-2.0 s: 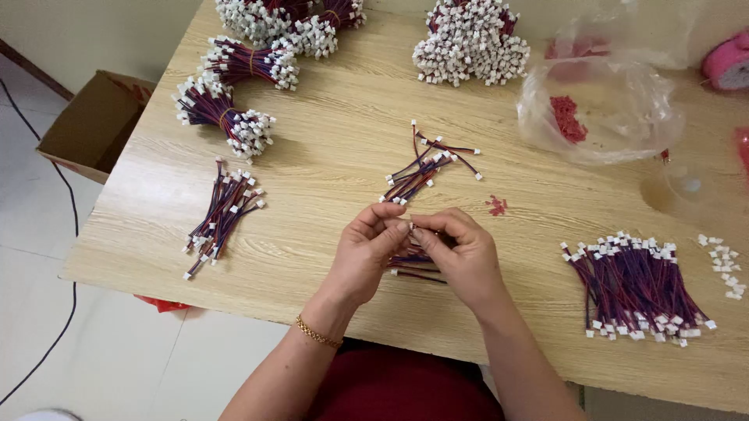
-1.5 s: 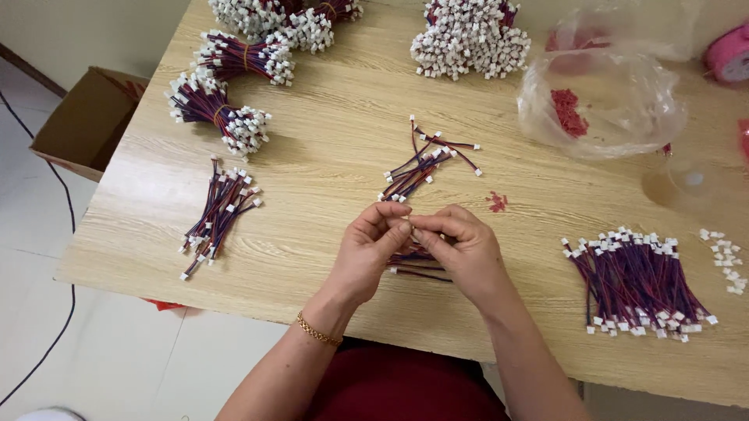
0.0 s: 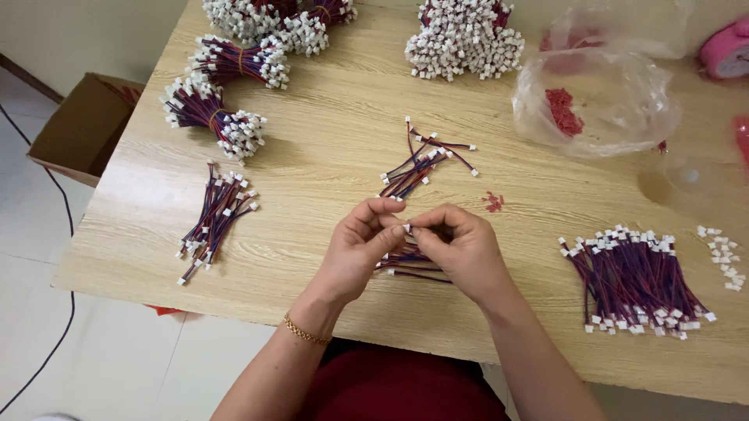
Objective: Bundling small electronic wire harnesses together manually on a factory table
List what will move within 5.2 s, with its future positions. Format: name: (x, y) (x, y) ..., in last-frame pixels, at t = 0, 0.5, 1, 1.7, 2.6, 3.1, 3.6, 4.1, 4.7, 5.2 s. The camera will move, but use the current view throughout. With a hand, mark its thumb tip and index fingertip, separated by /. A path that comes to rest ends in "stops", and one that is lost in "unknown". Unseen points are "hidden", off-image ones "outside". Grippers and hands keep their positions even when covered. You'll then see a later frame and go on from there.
red and blue wire harness with white plugs: hidden hidden hidden (407, 168) (406, 160) (436, 212) (433, 226) (430, 231) (422, 229) (423, 235)
left hand: (403, 228)/(402, 207) (377, 181)/(381, 168) (400, 165)/(394, 153) (380, 173)/(383, 167) (375, 165)/(375, 158) (398, 208)/(397, 198) (403, 224)/(395, 201) (398, 223)/(389, 194) (370, 190)/(374, 177) (383, 178)/(379, 169)
right hand: (416, 237)/(413, 224) (412, 232)/(403, 223) (533, 212)/(531, 200) (509, 200)/(504, 187) (494, 192)/(497, 186) (424, 211)/(420, 204) (408, 228)/(405, 218) (409, 234)/(408, 223) (429, 226)/(424, 217) (512, 217)/(515, 209)

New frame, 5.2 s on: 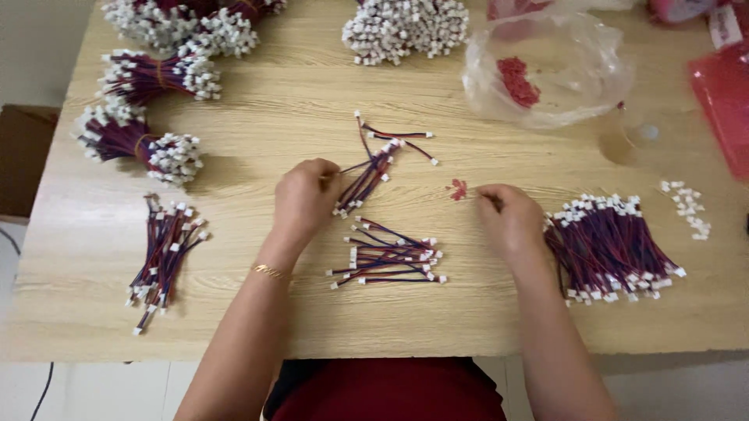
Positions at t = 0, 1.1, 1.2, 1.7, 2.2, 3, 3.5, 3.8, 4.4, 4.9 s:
red and blue wire harness with white plugs: (360, 164) (381, 218) (390, 224) (392, 235) (392, 240) (387, 238) (388, 238) (386, 244) hidden hidden
left hand: (340, 181)/(335, 171) (351, 220)/(353, 212) (353, 226)/(351, 210) (357, 236)/(349, 213) (360, 238)/(355, 215) (357, 232)/(355, 213) (359, 240)/(352, 214) (356, 243)/(352, 222) (356, 202)/(350, 193) (315, 171)/(312, 161)
right hand: (481, 201)/(482, 192) (389, 232)/(387, 220) (374, 238)/(372, 222) (366, 239)/(365, 234) (362, 245)/(358, 237) (359, 239)/(357, 234) (371, 248)/(362, 237) (369, 248)/(358, 243) (430, 228)/(414, 222) (452, 199)/(452, 192)

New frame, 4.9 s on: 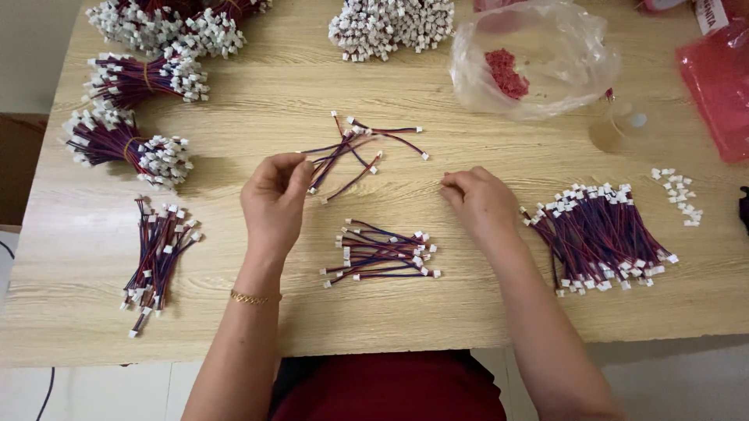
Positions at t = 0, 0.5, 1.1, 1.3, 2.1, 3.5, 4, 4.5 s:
red and blue wire harness with white plugs: (328, 158) (344, 202) (385, 219) (382, 220) (378, 227) hidden hidden hidden
red and blue wire harness with white plugs: (355, 180) (355, 180) (355, 180) (355, 180) (355, 180) (352, 181) (342, 175) (367, 191)
left hand: (306, 167)/(302, 157) (310, 195)/(311, 195) (339, 211)/(336, 199) (345, 215)/(339, 202) (345, 217)/(342, 202) (333, 205)/(331, 197) (319, 198)/(318, 193) (341, 213)/(342, 201)
right hand: (445, 192)/(444, 185) (435, 180)/(437, 178) (357, 225)/(349, 218) (355, 223)/(350, 218) (348, 228)/(344, 219) (465, 198)/(455, 194) (443, 204)/(446, 200) (381, 217)/(378, 203)

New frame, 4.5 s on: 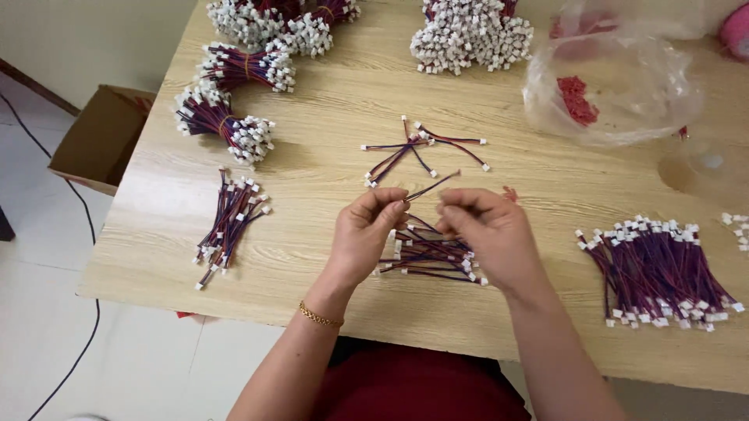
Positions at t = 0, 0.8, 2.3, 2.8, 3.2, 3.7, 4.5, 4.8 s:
red and blue wire harness with white plugs: (428, 188) (438, 228) (438, 226) hidden hidden hidden hidden hidden
red and blue wire harness with white plugs: (392, 146) (392, 146) (392, 146) (392, 146) (392, 146) (390, 142) (424, 203) (430, 207)
left hand: (401, 205)/(404, 194) (405, 220)/(400, 204) (404, 219)/(402, 203) (409, 231)/(410, 221) (366, 157)/(360, 136) (362, 152)/(359, 146) (390, 203)/(391, 194) (400, 208)/(403, 197)
right hand: (442, 212)/(441, 198) (413, 223)/(407, 216) (411, 233)/(407, 224) (459, 233)/(453, 218) (504, 208)/(512, 204) (502, 212)/(503, 203) (509, 194)/(516, 181) (451, 215)/(451, 203)

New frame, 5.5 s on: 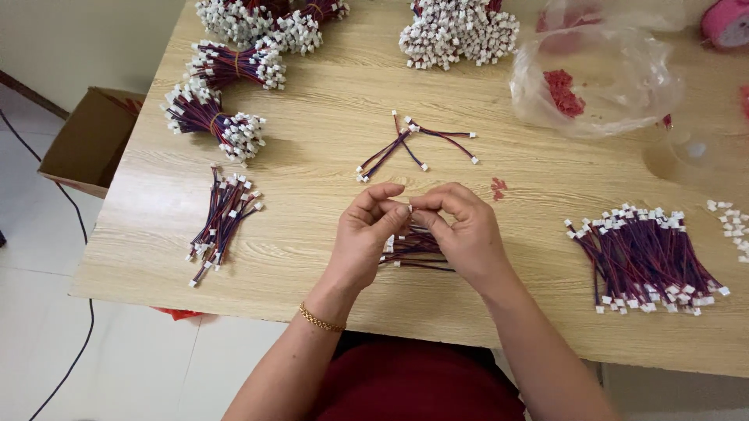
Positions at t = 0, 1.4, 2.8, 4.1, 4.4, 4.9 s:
red and blue wire harness with white plugs: (382, 151) (382, 151) (370, 130) (425, 196) (426, 206) (441, 210)
left hand: (405, 209)/(400, 189) (400, 212)/(403, 194) (336, 159)/(330, 153) (382, 198)/(383, 189) (395, 203)/(397, 193) (399, 206)/(392, 192)
right hand: (412, 211)/(413, 203) (416, 216)/(407, 209) (511, 195)/(515, 194) (466, 204)/(466, 190) (422, 207)/(419, 202) (413, 208)/(412, 202)

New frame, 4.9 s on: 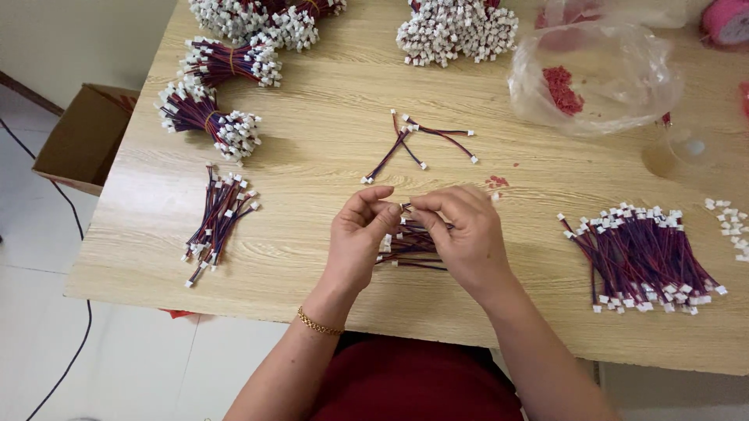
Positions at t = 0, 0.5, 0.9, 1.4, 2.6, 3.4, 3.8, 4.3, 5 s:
red and blue wire harness with white plugs: (386, 156) (386, 156) (386, 156) (386, 156) (386, 156) (373, 155) (370, 154) (371, 152) (433, 203)
red and blue wire harness with white plugs: (389, 158) (389, 158) (389, 158) (389, 158) (389, 158) (375, 156) (372, 159) stops
left hand: (397, 206)/(390, 192) (403, 215)/(398, 196) (402, 214)/(399, 196) (399, 216)/(395, 193) (366, 186)/(361, 176) (346, 170)/(343, 164) (346, 172)/(342, 163) (342, 159)/(339, 154) (400, 200)/(393, 180)
right hand: (412, 209)/(411, 203) (405, 220)/(403, 211) (402, 219)/(405, 212) (407, 224)/(405, 216) (520, 193)/(518, 184) (512, 190)/(514, 190) (510, 186)/(511, 177) (507, 182)/(513, 173) (415, 202)/(414, 195)

